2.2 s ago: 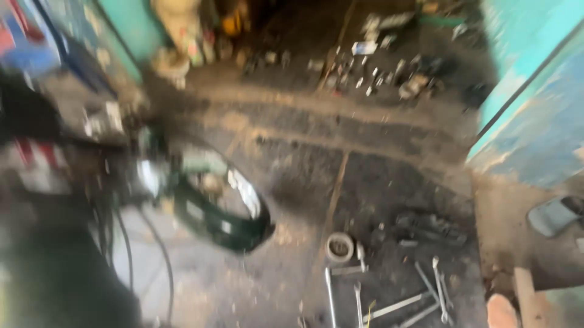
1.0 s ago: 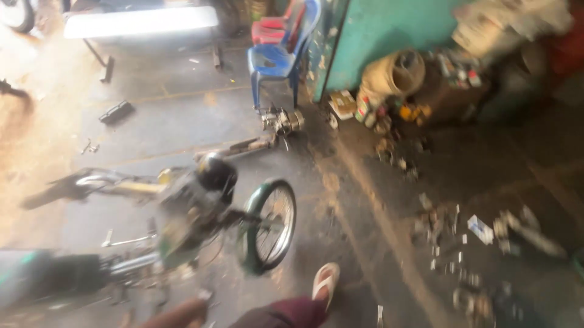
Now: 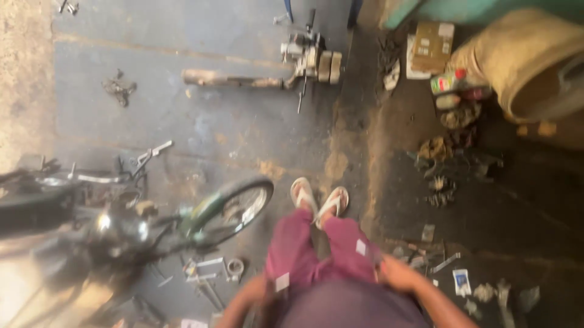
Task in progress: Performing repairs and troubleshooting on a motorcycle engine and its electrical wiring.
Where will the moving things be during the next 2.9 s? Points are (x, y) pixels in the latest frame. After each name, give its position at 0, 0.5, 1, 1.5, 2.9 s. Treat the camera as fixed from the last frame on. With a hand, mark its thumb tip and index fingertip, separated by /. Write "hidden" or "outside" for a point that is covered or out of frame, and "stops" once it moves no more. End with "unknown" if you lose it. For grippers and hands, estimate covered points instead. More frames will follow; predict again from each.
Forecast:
red-handled pliers: (370, 257) (347, 121) (354, 113) (352, 121) (343, 105)
thin steel chisel rod: (281, 282) (294, 118) (298, 105) (297, 91) (311, 98)
left hand: (281, 261)/(271, 256) (293, 122)/(291, 120) (299, 106)/(296, 108) (300, 92)/(299, 90) (307, 83)/(311, 85)
right hand: (375, 273)/(373, 262) (349, 128)/(348, 121) (351, 121)/(351, 116) (350, 126)/(350, 122) (330, 105)/(332, 98)

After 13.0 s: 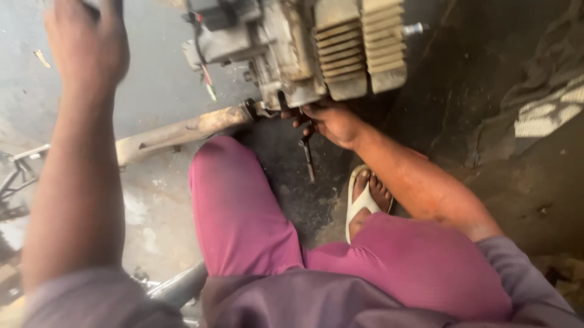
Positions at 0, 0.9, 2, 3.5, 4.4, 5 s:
red-handled pliers: (418, 154) (418, 154) (369, 156) (343, 115) (334, 124) (341, 110)
thin steel chisel rod: hidden (278, 155) (279, 156) (288, 139) (302, 132) (296, 122)
right hand: (305, 106)/(292, 103) (294, 94)/(285, 103) (383, 165)/(393, 141) (380, 136)/(360, 110) (383, 130)/(374, 125) (381, 120)/(391, 111)

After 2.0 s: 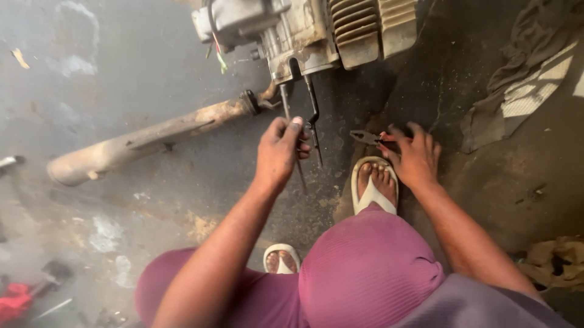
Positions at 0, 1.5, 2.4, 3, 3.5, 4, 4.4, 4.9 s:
red-handled pliers: (379, 139) (349, 101) (349, 97) (353, 87) (359, 87) (352, 93) (355, 93) (335, 90)
thin steel chisel rod: (293, 137) (299, 123) (312, 117) (306, 107) (306, 112) (307, 108) (306, 109) (310, 114)
left hand: (297, 120)/(299, 135) (317, 104)/(310, 102) (321, 116)/(313, 114) (313, 112)/(303, 101) (320, 97)/(304, 90) (324, 93)/(315, 95) (326, 96)/(313, 95) (317, 96)/(312, 95)
right hand: (388, 154)/(397, 127) (384, 124)/(362, 101) (398, 99)/(387, 99) (395, 90)/(401, 85) (382, 110)/(363, 90) (383, 116)/(355, 107) (388, 115)/(370, 110) (373, 114)/(371, 106)

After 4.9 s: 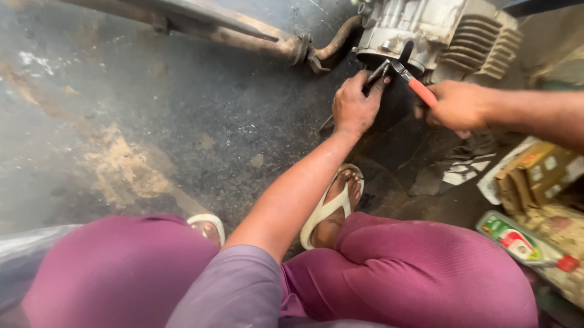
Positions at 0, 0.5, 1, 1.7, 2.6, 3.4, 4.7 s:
red-handled pliers: (415, 85) (421, 91) (419, 127) (416, 169) (438, 204) (442, 217) (441, 206)
thin steel chisel rod: (361, 93) (356, 92) (437, 150) (419, 136) (411, 110) (412, 131) (415, 133)
left hand: (385, 80)/(373, 77) (381, 76)/(371, 77) (462, 187)/(458, 167) (424, 177)/(424, 158) (413, 146)/(417, 134) (414, 168)/(416, 155) (416, 168)/(420, 156)
right hand: (426, 122)/(422, 116) (427, 138)/(422, 121) (384, 193)/(381, 182) (396, 194)/(397, 171) (441, 200)/(461, 195) (443, 206)/(466, 203) (442, 197)/(464, 196)

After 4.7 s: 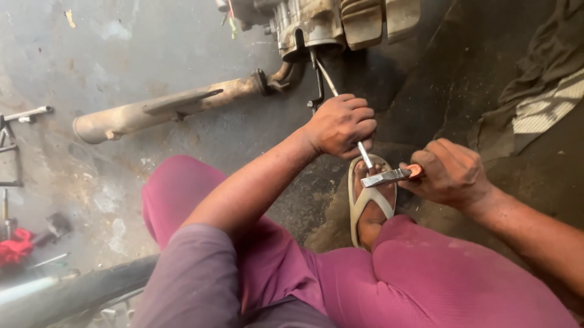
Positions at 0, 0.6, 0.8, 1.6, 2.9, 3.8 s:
red-handled pliers: (397, 176) (399, 175) (404, 208) (386, 172) (394, 106) (386, 104)
thin steel chisel rod: (345, 113) (345, 112) (347, 111) (348, 110) (209, 151) (221, 190)
left hand: (369, 144)/(362, 132) (369, 139)/(362, 127) (371, 138)/(364, 127) (372, 137)/(366, 123) (228, 136)/(218, 156) (228, 188)/(228, 185)
right hand: (400, 165)/(420, 156) (403, 166)/(423, 157) (400, 174)/(426, 166) (397, 156)/(414, 153) (343, 120)/(343, 111) (385, 119)/(409, 109)

